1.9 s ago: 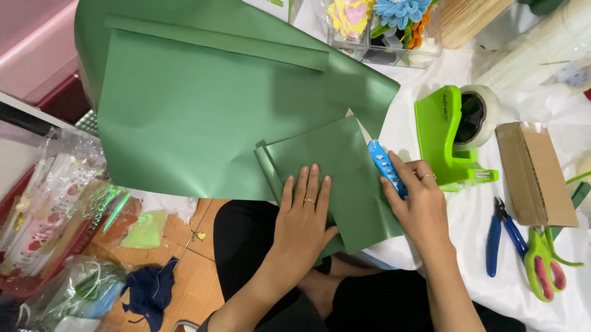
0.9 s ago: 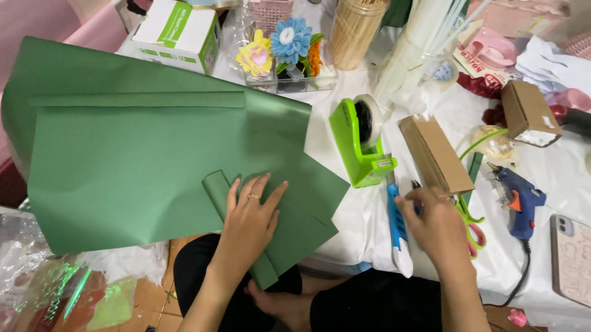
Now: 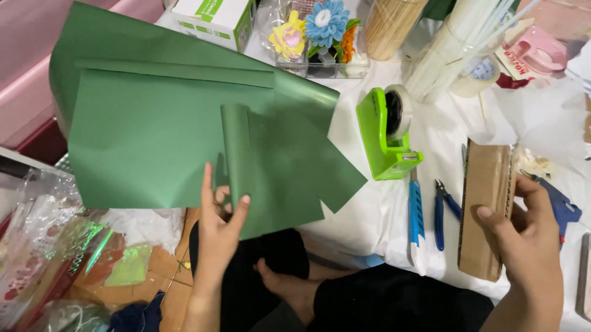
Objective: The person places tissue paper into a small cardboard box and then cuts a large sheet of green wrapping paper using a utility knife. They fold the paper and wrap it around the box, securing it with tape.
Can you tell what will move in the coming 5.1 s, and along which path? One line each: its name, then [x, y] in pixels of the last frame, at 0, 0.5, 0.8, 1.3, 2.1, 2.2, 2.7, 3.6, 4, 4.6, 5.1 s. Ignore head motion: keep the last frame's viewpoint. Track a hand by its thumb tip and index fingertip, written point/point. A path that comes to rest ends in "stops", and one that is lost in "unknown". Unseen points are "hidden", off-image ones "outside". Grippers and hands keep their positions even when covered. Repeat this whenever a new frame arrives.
small cardboard box with white tissue paper: [486, 210] [438, 232] [428, 241] [418, 248] [410, 281] [408, 280] [406, 277] [348, 299] [343, 303] [340, 307] [336, 310]
flat cut piece of green paper: [332, 175] [332, 175] [317, 161] [316, 161] [316, 157] [309, 152] [340, 107] [304, 181] stops
small green paper sheet with curled edge: [270, 171] [227, 163] stops
left hand: [246, 199]/[206, 165] [345, 230]/[343, 190] [341, 219]/[339, 193] [333, 208]/[340, 187] [335, 173]/[343, 160] [333, 167]/[341, 160] [304, 123]/[323, 118] [301, 242]/[281, 215] [302, 252]/[308, 237] [307, 259]/[309, 241] [317, 267]/[309, 245]
right hand: [484, 209]/[506, 178] [438, 240]/[457, 203] [428, 251]/[442, 209] [432, 266]/[409, 215] [444, 278]/[393, 234] [440, 279]/[391, 235] [429, 289]/[385, 243] [347, 267]/[352, 238] [344, 271]/[346, 251] [342, 272]/[343, 250] [338, 276]/[340, 248]

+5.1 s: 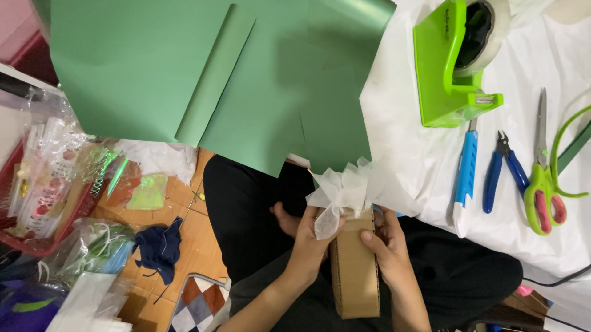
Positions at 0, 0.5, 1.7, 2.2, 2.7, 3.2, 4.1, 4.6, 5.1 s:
small cardboard box with white tissue paper: [356, 263] [349, 261] [282, 230] [238, 212] [212, 210] [250, 206] [348, 240] [361, 243] [362, 245]
flat cut piece of green paper: [335, 124] [340, 123] [398, 128] [396, 206] [404, 188] [437, 111] [353, 90] [369, 91] [378, 92]
strip of clear tape: hidden hidden hidden hidden hidden hidden [501, 97] [481, 141] [484, 138]
left hand: [343, 221]/[334, 195] [333, 217]/[327, 204] [341, 213]/[316, 173] [302, 227]/[302, 179] [290, 221]/[291, 164] [319, 202]/[300, 148] [341, 187]/[341, 186] [357, 189]/[361, 183] [362, 193]/[365, 175]
right hand: [363, 231]/[367, 201] [355, 231]/[362, 228] [333, 240]/[340, 213] [476, 214]/[434, 186] [463, 179]/[472, 176] [550, 134]/[542, 124] [520, 85]/[556, 63] [482, 149]/[486, 140] [494, 143]/[487, 131]

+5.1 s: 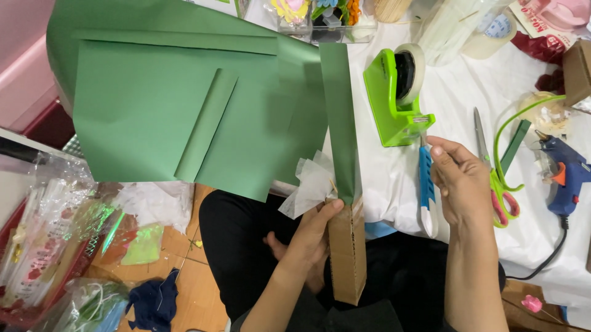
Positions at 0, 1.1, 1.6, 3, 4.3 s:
small cardboard box with white tissue paper: [347, 249] [354, 253] [351, 252] [352, 242] [330, 243]
flat cut piece of green paper: [341, 120] [374, 119] [375, 119] [372, 108] [358, 111]
strip of clear tape: [428, 145] [391, 207] [375, 221] [368, 208] [366, 221]
left hand: [340, 201]/[342, 189] [357, 204]/[361, 193] [360, 204]/[366, 202] [371, 218]/[361, 191] [335, 205]/[337, 203]
right hand: [435, 147]/[430, 140] [404, 204]/[405, 204] [387, 220]/[387, 224] [373, 208]/[381, 218] [392, 229]/[384, 196]

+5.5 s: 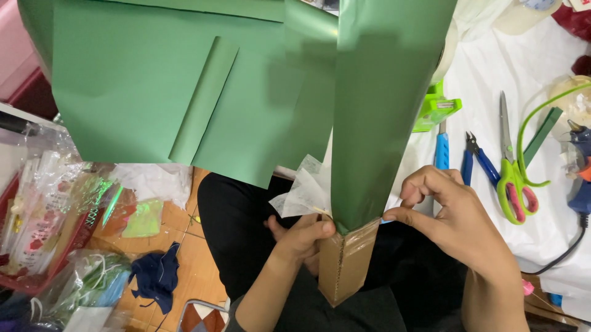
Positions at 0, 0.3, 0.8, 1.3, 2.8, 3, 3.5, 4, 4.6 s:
small cardboard box with white tissue paper: [345, 260] [343, 267] [346, 257] [339, 260] [346, 259] [346, 257] [354, 248] [352, 238] [359, 224]
flat cut piece of green paper: [383, 111] [369, 115] [345, 109] [366, 119] [374, 115] [380, 113] [397, 106] [379, 119] [374, 69]
strip of clear tape: [362, 231] [354, 235] [346, 231] [338, 243] [345, 237] [347, 233] [364, 223] hidden hidden
left hand: [332, 225]/[347, 196] [286, 223]/[323, 196] [274, 219]/[321, 189] [278, 213]/[327, 187] [313, 219]/[350, 196] [314, 218]/[351, 195] [336, 211]/[340, 199] [360, 206]/[351, 176] [335, 203]/[298, 153]
right hand: [387, 215]/[405, 207] [381, 219]/[398, 210] [372, 219]/[386, 201] [378, 224]/[375, 210] [378, 206]/[396, 200] [375, 205]/[378, 203] [393, 214]/[371, 191] [376, 217]/[375, 177] [388, 174]/[366, 169]

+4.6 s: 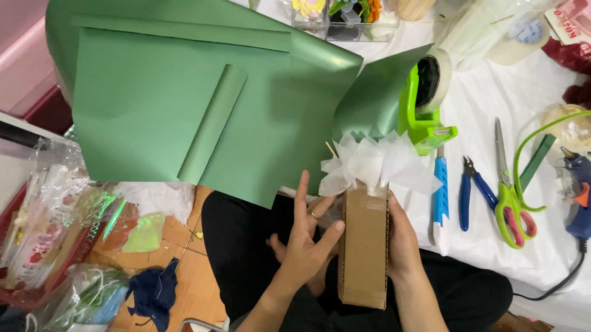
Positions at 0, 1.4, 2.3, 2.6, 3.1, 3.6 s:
small cardboard box with white tissue paper: [364, 244] [492, 203] stops
flat cut piece of green paper: [377, 97] [492, 78] stops
small green paper sheet with curled edge: [244, 136] [258, 135] [296, 140] [368, 159] [390, 153] [400, 153]
left hand: [340, 223]/[305, 174] [206, 146]/[194, 111] [274, 172]/[272, 128] [308, 184]/[295, 142] [373, 224]/[380, 193] [387, 196]/[394, 200]
right hand: [391, 195]/[369, 190] [509, 191]/[520, 167] [328, 235]/[286, 219] [392, 216]/[391, 179] [409, 186]/[424, 151] [427, 188]/[438, 152]

